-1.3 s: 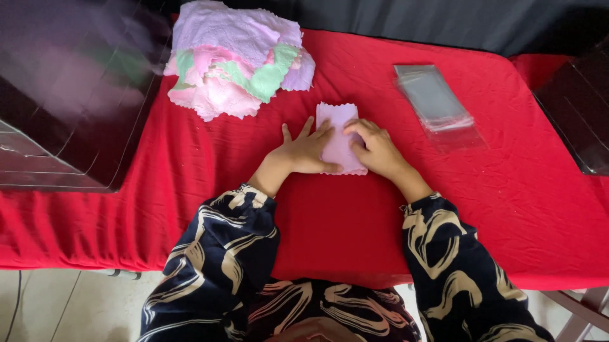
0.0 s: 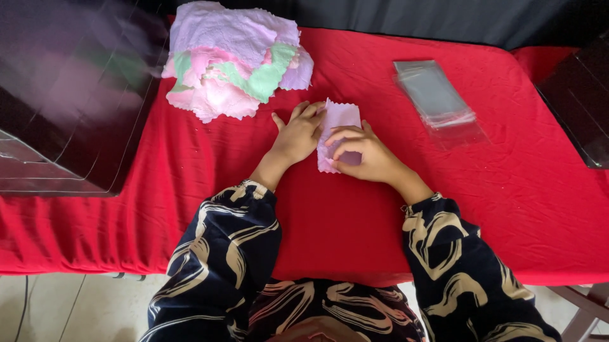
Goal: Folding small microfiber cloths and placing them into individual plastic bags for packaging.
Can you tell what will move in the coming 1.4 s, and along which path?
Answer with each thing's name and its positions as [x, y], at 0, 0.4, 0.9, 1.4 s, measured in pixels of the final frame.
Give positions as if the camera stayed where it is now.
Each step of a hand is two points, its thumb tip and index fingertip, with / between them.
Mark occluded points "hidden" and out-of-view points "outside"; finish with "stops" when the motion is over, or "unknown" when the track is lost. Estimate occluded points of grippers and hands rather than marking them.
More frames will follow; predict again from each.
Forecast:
left hand: [320, 127]/[326, 114] [323, 126]/[329, 116] [320, 125]/[325, 114] [337, 161]/[328, 126]
right hand: [332, 165]/[337, 161] [326, 169]/[329, 166] [325, 169]/[329, 167] [341, 133]/[342, 113]

